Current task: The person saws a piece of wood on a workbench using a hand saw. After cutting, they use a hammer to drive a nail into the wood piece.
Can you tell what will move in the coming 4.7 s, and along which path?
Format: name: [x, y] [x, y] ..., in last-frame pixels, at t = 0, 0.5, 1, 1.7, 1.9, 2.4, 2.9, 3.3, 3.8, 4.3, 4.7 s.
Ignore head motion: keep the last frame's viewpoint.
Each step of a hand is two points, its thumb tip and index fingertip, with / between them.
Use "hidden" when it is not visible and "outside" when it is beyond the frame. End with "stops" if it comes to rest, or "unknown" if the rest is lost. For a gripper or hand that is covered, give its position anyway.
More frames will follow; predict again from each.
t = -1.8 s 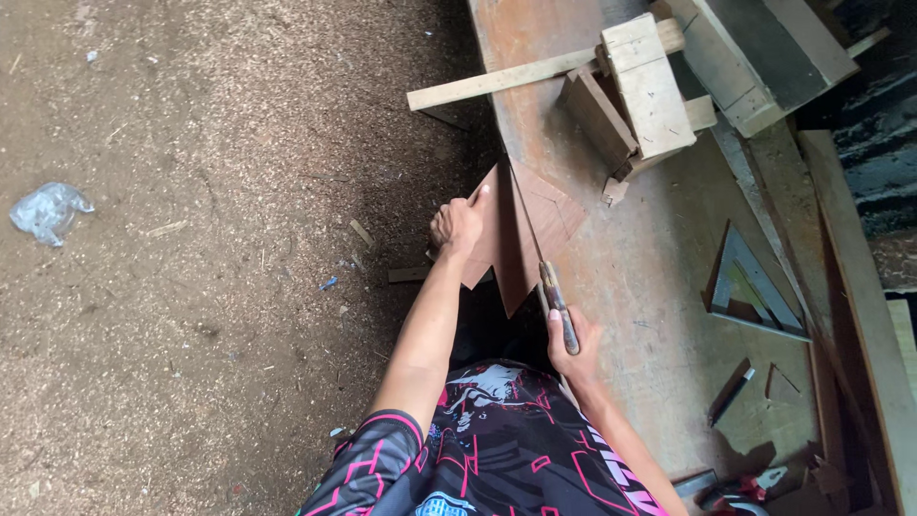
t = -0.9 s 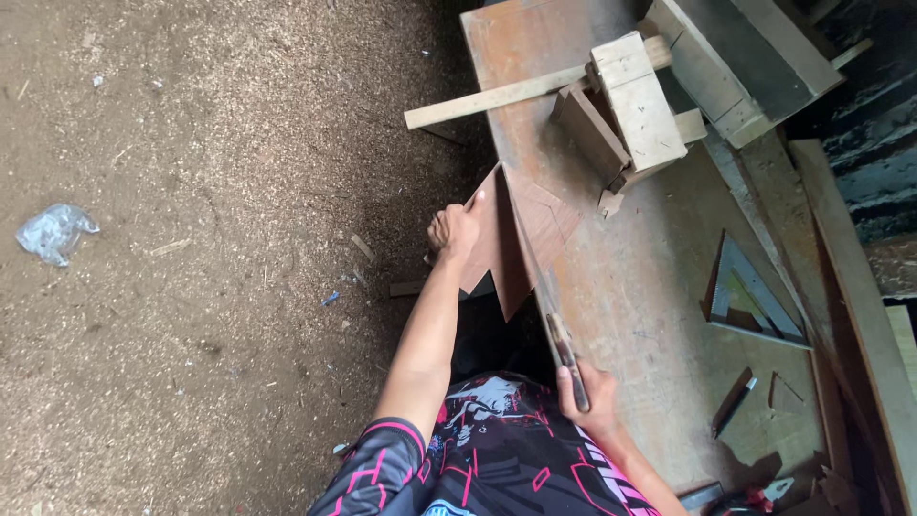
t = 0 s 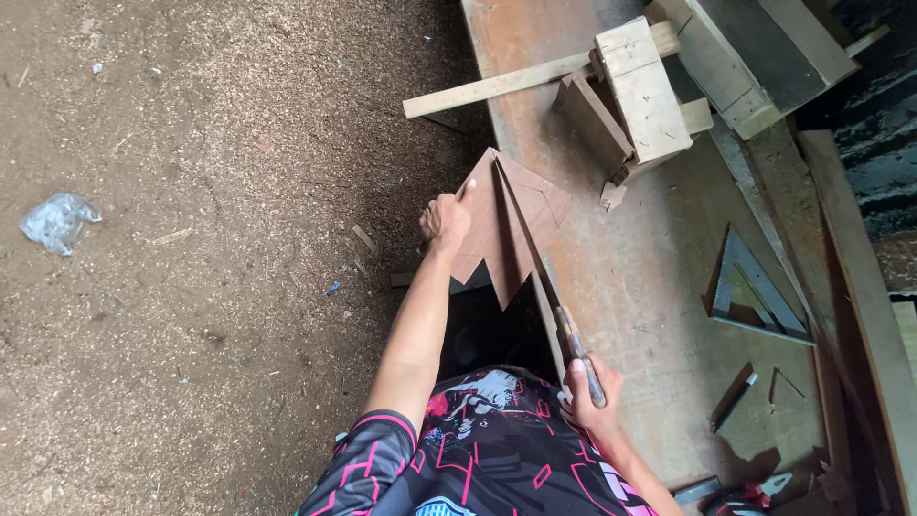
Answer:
hand saw: [553, 297] [553, 311] [553, 319] [554, 308] [547, 290] [542, 291] [539, 279] [540, 283] [536, 287] [540, 294] [548, 295]
notched plywood piece: [506, 221] [502, 224] [507, 226] [513, 231] [514, 234] [514, 232] [507, 227] [517, 233] [509, 240] stops
left hand: [470, 181]/[456, 207] [470, 182]/[459, 211] [475, 186]/[458, 210] [481, 189]/[468, 218] [483, 192]/[470, 222] [481, 189]/[466, 212] [473, 186]/[459, 215] [484, 190]/[468, 217] stops
right hand: [575, 367]/[573, 386] [575, 372]/[575, 388] [573, 377]/[573, 394] [571, 374]/[571, 393] [562, 350]/[561, 368] [559, 352]/[560, 368] [557, 341]/[557, 359] [551, 339]/[554, 353] [551, 343]/[553, 357] [555, 357]/[554, 372] [555, 357]/[553, 373]

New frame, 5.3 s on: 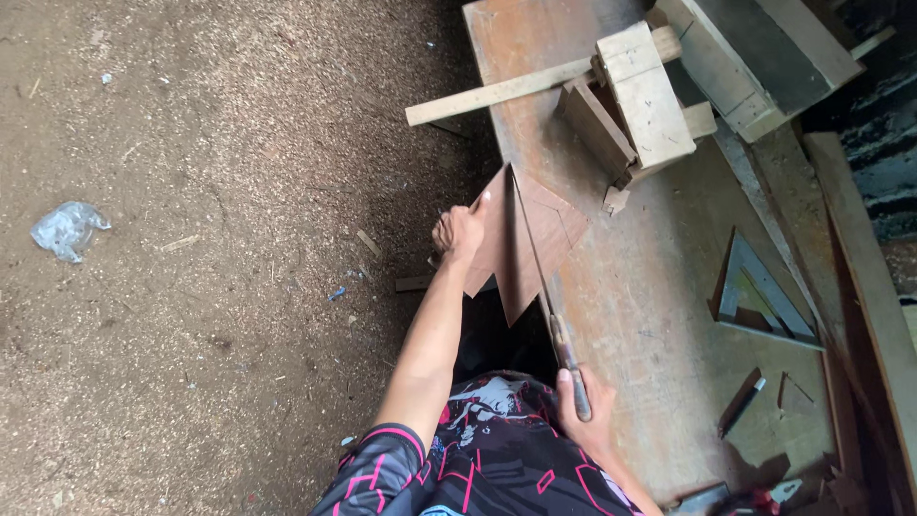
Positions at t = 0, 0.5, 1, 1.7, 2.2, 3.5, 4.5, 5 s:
hand saw: [550, 308] [554, 306] [554, 324] [555, 316] [560, 317] [544, 292] [527, 196] [522, 194]
left hand: [485, 194]/[470, 220] [484, 189]/[469, 213] [480, 184]/[463, 205] [484, 186]/[466, 209] [486, 190]/[473, 220] [487, 198]/[476, 232] [492, 211]/[474, 240] [493, 207]/[474, 230]
right hand: [562, 374]/[563, 388] [571, 376]/[573, 393] [571, 383]/[573, 399] [572, 378]/[576, 397] [575, 371]/[575, 394] [557, 347]/[562, 366] [534, 219]/[538, 241] [526, 212]/[529, 225]

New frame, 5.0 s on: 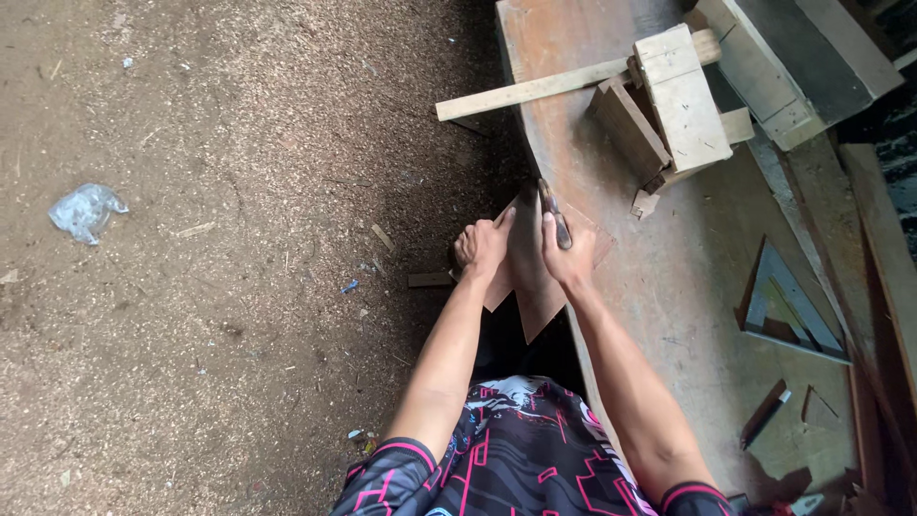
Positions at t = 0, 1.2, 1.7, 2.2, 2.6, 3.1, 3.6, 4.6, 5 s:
hand saw: [546, 198] [539, 199] [541, 215] [544, 192] [545, 209] [558, 232] [569, 253] [571, 279] [576, 266]
notched plywood piece: [536, 255] [532, 260] [536, 268] [532, 268] [536, 274] [536, 275] [538, 261] stops
left hand: [513, 209]/[493, 231] [506, 218]/[491, 243] [509, 221]/[492, 243] [509, 232]/[493, 251] [520, 245]/[510, 211] [521, 239]/[503, 216] [509, 228]/[500, 204] [512, 234]/[492, 239] [514, 233]/[494, 238]
right hand: [549, 216]/[551, 229] [541, 219]/[545, 233] [543, 238]/[547, 250] [548, 211]/[550, 239] [546, 229]/[553, 246] [566, 265]/[565, 276] [581, 295]/[586, 307] [586, 329]/[589, 340] [584, 298]/[584, 318]

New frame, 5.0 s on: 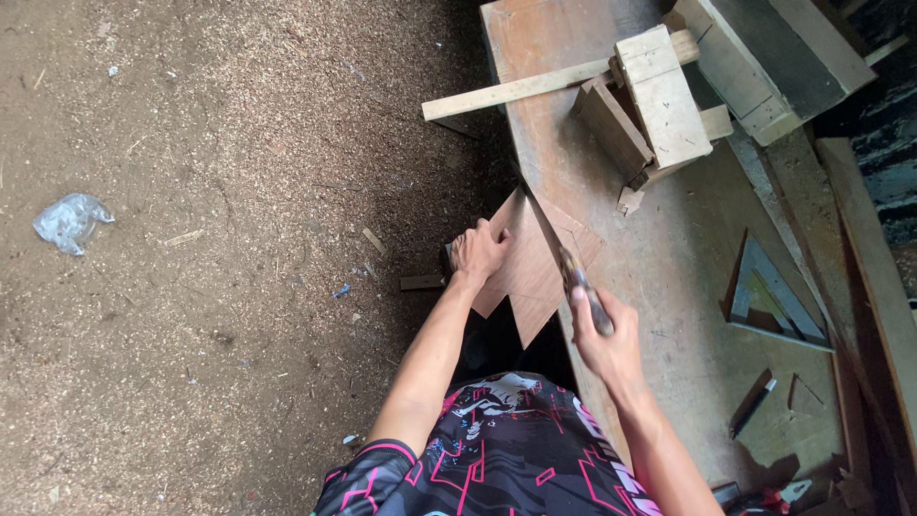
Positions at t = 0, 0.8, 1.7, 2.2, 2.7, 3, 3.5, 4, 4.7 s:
hand saw: [566, 259] [538, 215] [556, 229] [561, 258] [556, 268] [565, 268] [531, 202] [534, 212] [542, 221]
right hand: [574, 291]/[576, 311] [545, 245]/[547, 256] [575, 269]/[572, 289] [580, 303]/[579, 324] [572, 314]/[573, 330] [578, 305]/[577, 322] [539, 218]/[541, 242] [541, 237]/[542, 247] [546, 242]/[552, 268]

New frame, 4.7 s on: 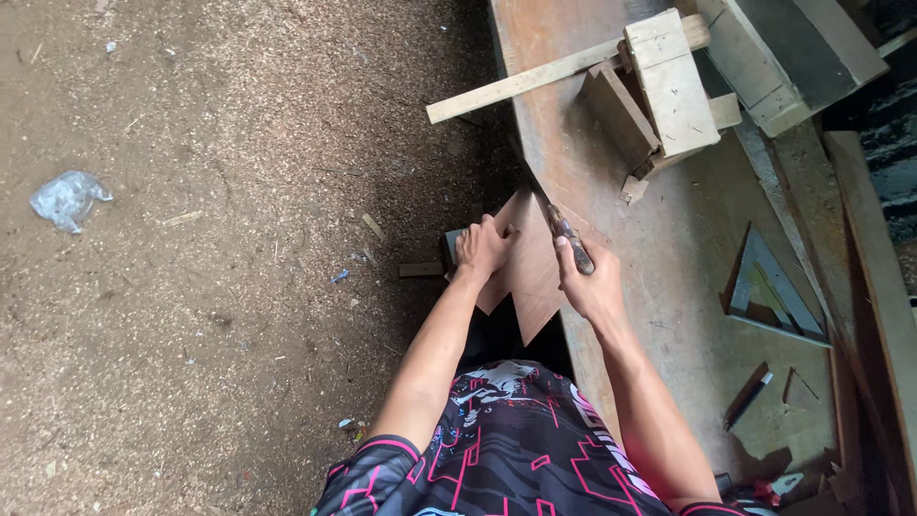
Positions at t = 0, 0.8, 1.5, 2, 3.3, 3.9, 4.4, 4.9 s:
hand saw: [555, 216] [557, 240] [582, 250] [537, 186] [577, 226] [547, 200] stops
right hand: [558, 238]/[563, 264] [565, 274]/[570, 289] [590, 273]/[599, 309] [543, 201]/[546, 219] [575, 243]/[579, 265] [549, 202]/[552, 224] [541, 231]/[546, 239] [550, 236]/[553, 245]

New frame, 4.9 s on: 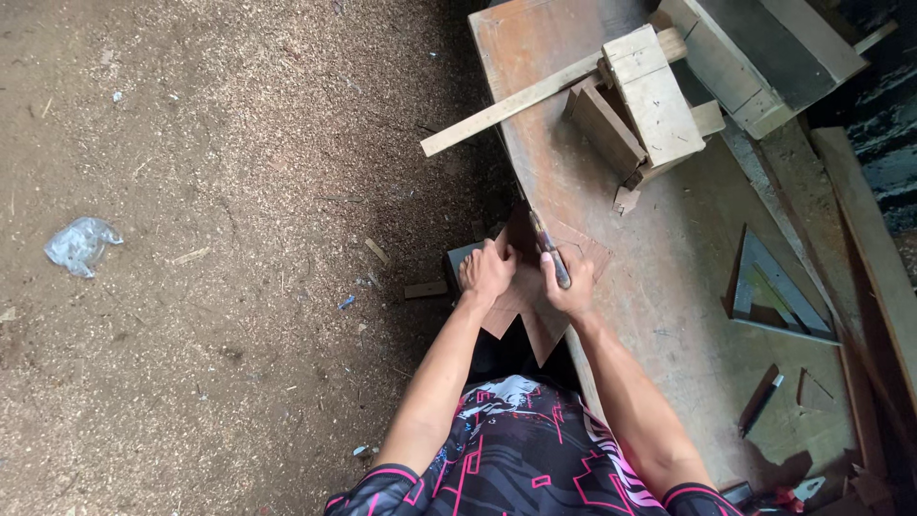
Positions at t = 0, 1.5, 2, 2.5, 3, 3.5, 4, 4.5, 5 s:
hand saw: [539, 226] [570, 261] [590, 253] [532, 209] [542, 232] [534, 228] [560, 188] [566, 209] [573, 262]
long pale wooden strip: [512, 105] [512, 105] [512, 105] [512, 105] [512, 105] [512, 105] [508, 93] [506, 67] [506, 67]
left hand: [512, 246]/[493, 253] [511, 246]/[498, 259] [512, 246]/[497, 259] [516, 253]/[492, 253] [515, 250]/[493, 254] [518, 259]/[496, 269] [510, 259]/[503, 281] [503, 254]/[497, 271] [505, 245]/[489, 256]
right hand: [545, 256]/[549, 264] [574, 283]/[579, 306] [598, 253]/[599, 282] [538, 236]/[544, 250] [552, 260]/[555, 270] [553, 264]/[562, 275] [578, 213]/[579, 237] [584, 243]/[586, 268] [587, 299]/[594, 322]

